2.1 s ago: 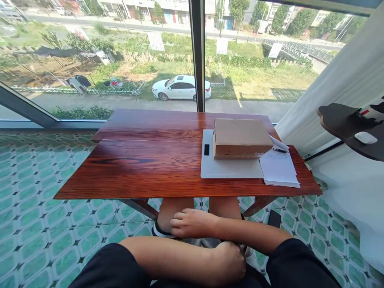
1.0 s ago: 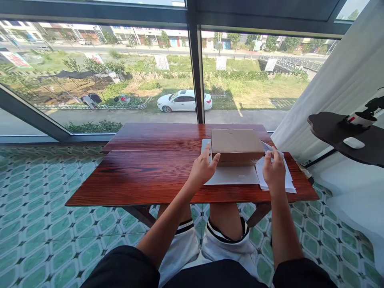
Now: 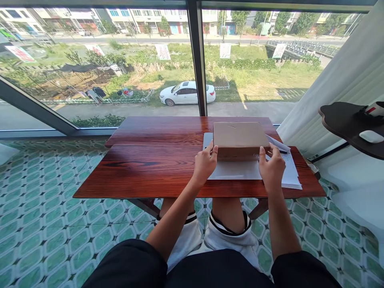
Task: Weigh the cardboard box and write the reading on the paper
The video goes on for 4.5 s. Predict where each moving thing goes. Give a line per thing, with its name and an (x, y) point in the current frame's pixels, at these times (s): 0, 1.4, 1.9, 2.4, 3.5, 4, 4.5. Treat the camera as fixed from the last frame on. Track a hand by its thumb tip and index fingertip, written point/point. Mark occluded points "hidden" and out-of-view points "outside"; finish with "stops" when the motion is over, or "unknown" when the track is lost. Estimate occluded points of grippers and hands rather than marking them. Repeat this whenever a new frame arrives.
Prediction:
brown cardboard box: (239, 140) (230, 136) (192, 135) (162, 144) (165, 149) (166, 150) (169, 151)
left hand: (216, 146)/(215, 140) (201, 144)/(203, 140) unknown
right hand: (262, 148)/(267, 143) (258, 146)/(261, 142) (220, 147)/(223, 140) (185, 164)/(191, 150) (182, 169)/(189, 155) (182, 170)/(189, 156) (196, 166)/(196, 154)

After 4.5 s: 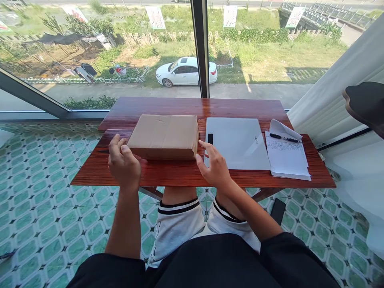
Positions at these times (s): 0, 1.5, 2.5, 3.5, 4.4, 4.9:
black pen: (284, 138) (282, 136) (311, 148) (309, 145) (307, 142) (306, 141)
right hand: (198, 156)/(198, 142) (291, 136)/(290, 131) (302, 140)/(307, 145) (293, 142)/(295, 151) stops

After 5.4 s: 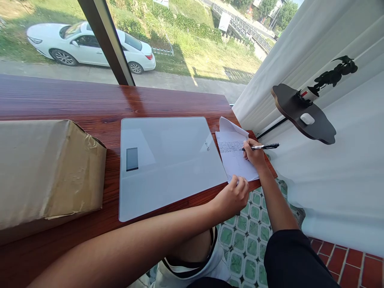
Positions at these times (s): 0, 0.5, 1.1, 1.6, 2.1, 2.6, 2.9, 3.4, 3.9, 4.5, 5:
brown cardboard box: (42, 174) (42, 174) (42, 174) (42, 174) (42, 174) (42, 174) (42, 174) outside outside outside (72, 141)
black pen: (261, 147) (269, 148) (244, 133) (246, 139) (247, 142) (242, 142) stops
left hand: (245, 194)/(246, 183) (244, 194)/(246, 183) (243, 196)/(245, 184) (243, 207)/(263, 202) (219, 212)/(242, 209) (23, 246)/(23, 221) unknown
right hand: (244, 142)/(246, 150) (253, 137)/(251, 145) (253, 140)/(252, 133) (249, 141)/(245, 139) (249, 140)/(245, 139) (253, 138)/(251, 136) (217, 154)/(213, 143) (6, 219)/(88, 162) (31, 206)/(82, 162) (41, 204)/(76, 152) (160, 160)/(158, 133)

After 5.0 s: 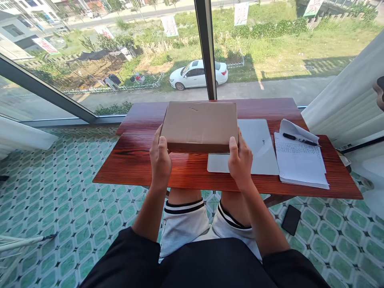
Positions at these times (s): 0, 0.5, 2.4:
brown cardboard box: (200, 126) (237, 127) (252, 127)
left hand: (161, 137)/(163, 125) (198, 135)/(200, 125) (203, 135)/(209, 124)

